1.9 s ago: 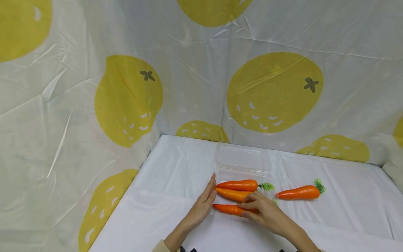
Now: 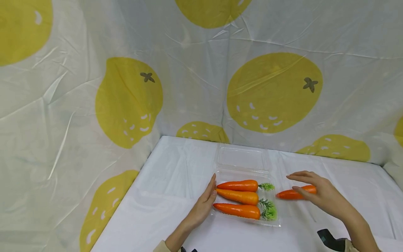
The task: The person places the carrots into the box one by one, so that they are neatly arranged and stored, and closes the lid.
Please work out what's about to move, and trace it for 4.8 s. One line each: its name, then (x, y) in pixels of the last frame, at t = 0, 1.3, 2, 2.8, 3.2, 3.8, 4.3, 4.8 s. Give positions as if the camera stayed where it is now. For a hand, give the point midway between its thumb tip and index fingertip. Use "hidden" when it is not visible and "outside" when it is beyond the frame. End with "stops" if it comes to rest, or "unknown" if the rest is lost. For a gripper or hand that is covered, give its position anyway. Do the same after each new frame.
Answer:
right hand: (287, 185) (297, 190) (299, 193) (298, 196) (297, 196) (298, 197) (298, 197) (295, 190)

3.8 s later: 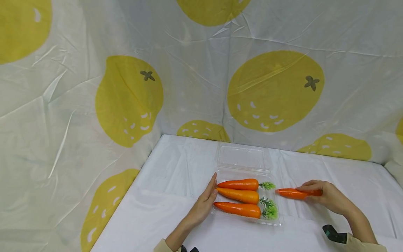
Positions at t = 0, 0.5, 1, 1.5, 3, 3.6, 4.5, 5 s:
orange toy carrot with green leaves: (301, 193) (301, 193) (299, 184) (303, 181) (304, 172) (302, 171) (283, 178) (270, 183)
right hand: (299, 196) (298, 196) (296, 189) (299, 184) (302, 173) (298, 174) (281, 181) (268, 186)

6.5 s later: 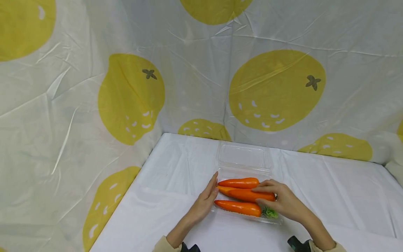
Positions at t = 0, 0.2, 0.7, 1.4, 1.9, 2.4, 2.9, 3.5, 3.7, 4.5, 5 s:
orange toy carrot with green leaves: (254, 195) (253, 196) (251, 197) (247, 199) (241, 200) stops
right hand: (250, 197) (249, 198) (247, 200) (244, 200) (237, 200) (235, 200) (234, 200) (233, 199) (233, 199) (235, 198) (240, 193)

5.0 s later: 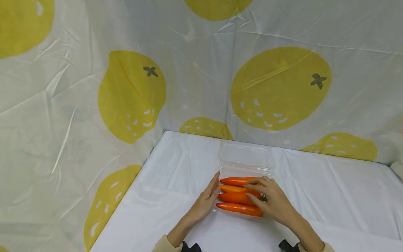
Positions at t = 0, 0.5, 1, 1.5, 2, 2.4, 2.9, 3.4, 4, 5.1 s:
left hand: (216, 180) (216, 180) (216, 180) (212, 176) (207, 160) (213, 154) (215, 151) (215, 145) (215, 138) (218, 131)
right hand: (242, 193) (261, 174) (271, 166) (271, 165) (272, 162) (272, 162) (272, 161) (275, 158) (279, 154) (286, 150)

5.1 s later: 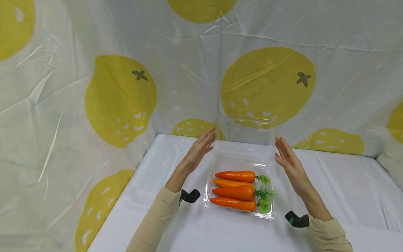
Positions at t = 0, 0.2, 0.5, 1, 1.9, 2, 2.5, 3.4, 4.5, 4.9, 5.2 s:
clear plastic box with hinged lid: (241, 183) (242, 183) (241, 183) (241, 182) (242, 182) (242, 182) (242, 184) (240, 177) (238, 169) stops
left hand: (209, 132) (208, 134) (206, 136) (206, 136) (207, 153) (207, 155) (206, 164) (207, 178) (205, 180) (202, 177) (203, 175)
right hand: (275, 148) (276, 147) (276, 147) (278, 148) (279, 160) (279, 163) (278, 174) (269, 190) (262, 191) (261, 190) (263, 186)

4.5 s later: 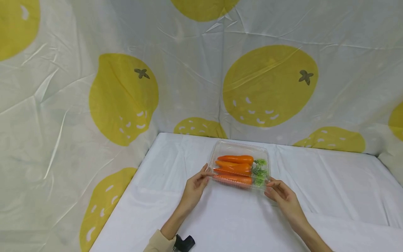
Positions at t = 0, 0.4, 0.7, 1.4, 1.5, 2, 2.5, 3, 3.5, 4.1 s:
right hand: (264, 188) (263, 187) (265, 184) (264, 178) stops

